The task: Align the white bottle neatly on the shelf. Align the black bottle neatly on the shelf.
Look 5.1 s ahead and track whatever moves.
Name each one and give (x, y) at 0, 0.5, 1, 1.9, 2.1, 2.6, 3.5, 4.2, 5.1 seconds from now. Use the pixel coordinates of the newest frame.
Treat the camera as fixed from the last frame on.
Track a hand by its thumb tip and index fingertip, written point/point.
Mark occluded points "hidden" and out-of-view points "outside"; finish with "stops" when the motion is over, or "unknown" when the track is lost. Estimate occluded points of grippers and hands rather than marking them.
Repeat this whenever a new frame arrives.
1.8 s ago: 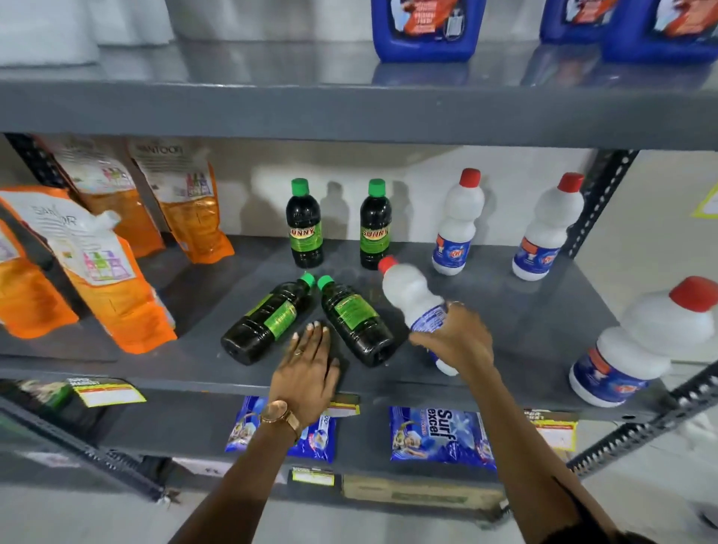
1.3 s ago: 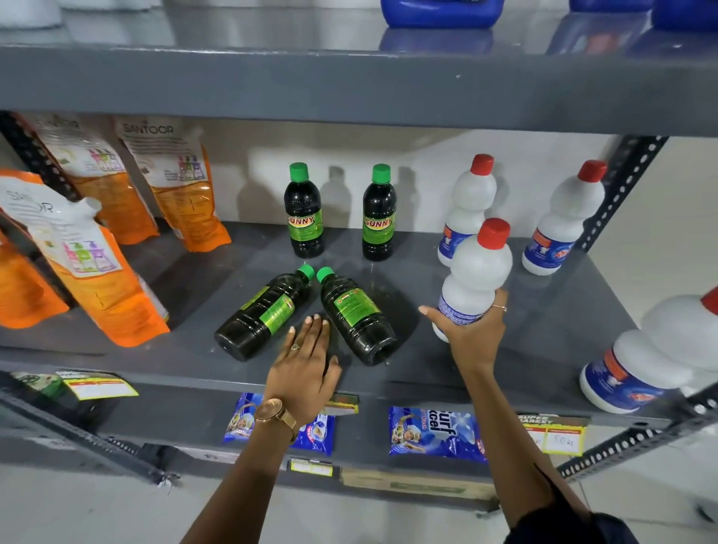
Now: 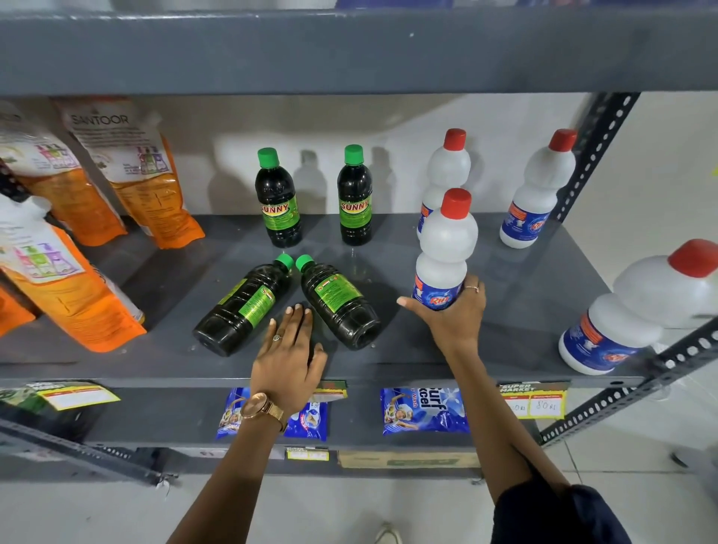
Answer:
white bottle with red cap: (444, 256) (458, 280) (475, 312) (450, 316) stops
black bottle with green cap: (338, 302) (338, 302) (338, 302) (314, 276) (334, 280) (360, 265) (358, 272) (369, 318) (361, 321)
left hand: (318, 345)/(306, 313) (318, 345)/(305, 314) (319, 345)/(305, 314) (177, 328)/(196, 290) (193, 338)/(209, 297) (200, 332)/(211, 290) (190, 331)/(194, 298) (194, 329)/(196, 299) (189, 333)/(198, 314)
right hand: (405, 295)/(449, 276) (423, 329)/(461, 302) (434, 358)/(476, 333) (285, 300)/(334, 265) (311, 301)/(346, 282) (327, 290)/(371, 260) (321, 306)/(366, 277) (330, 360)/(378, 331) (203, 281)/(271, 300)

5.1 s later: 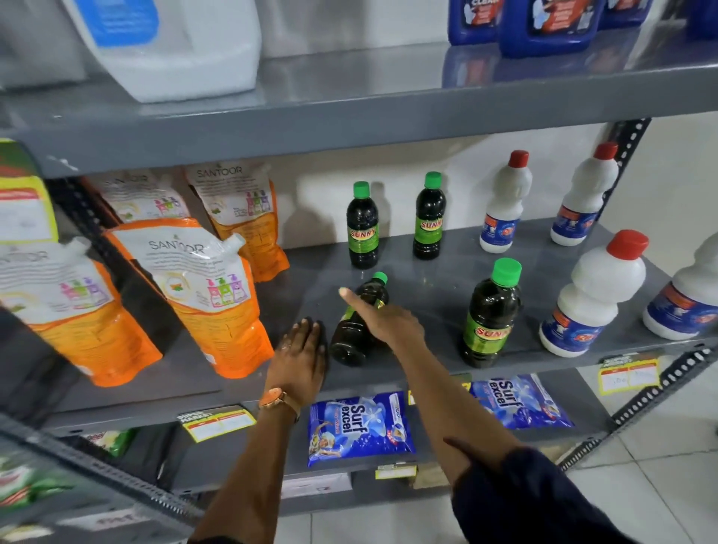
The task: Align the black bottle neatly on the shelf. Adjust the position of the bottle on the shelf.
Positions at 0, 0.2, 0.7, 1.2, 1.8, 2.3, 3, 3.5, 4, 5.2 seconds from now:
black bottle with green cap: (491, 315) (491, 315) (491, 315) (491, 315) (491, 315) (491, 315) (491, 315) (481, 313) (474, 316) (483, 316)
black bottle with green cap: (359, 320) (361, 319) (383, 284) (382, 287) (381, 286) (384, 306) (385, 324) stops
left hand: (322, 350)/(315, 334) (321, 346)/(315, 326) (333, 349)/(316, 316) (333, 349)/(315, 316) (333, 349)/(315, 317) (333, 348)/(315, 318) (382, 383)/(347, 334) (399, 374)/(369, 346) (407, 384)/(346, 338) (512, 364)/(470, 353)
right hand: (343, 298)/(382, 313) (336, 310)/(365, 320) (357, 310)/(401, 280) (359, 329)/(392, 296) (359, 321)/(393, 297) (369, 353)/(391, 326) (469, 378)/(537, 341) (456, 362)/(485, 334) (469, 374)/(499, 334) (579, 360)/(611, 320)

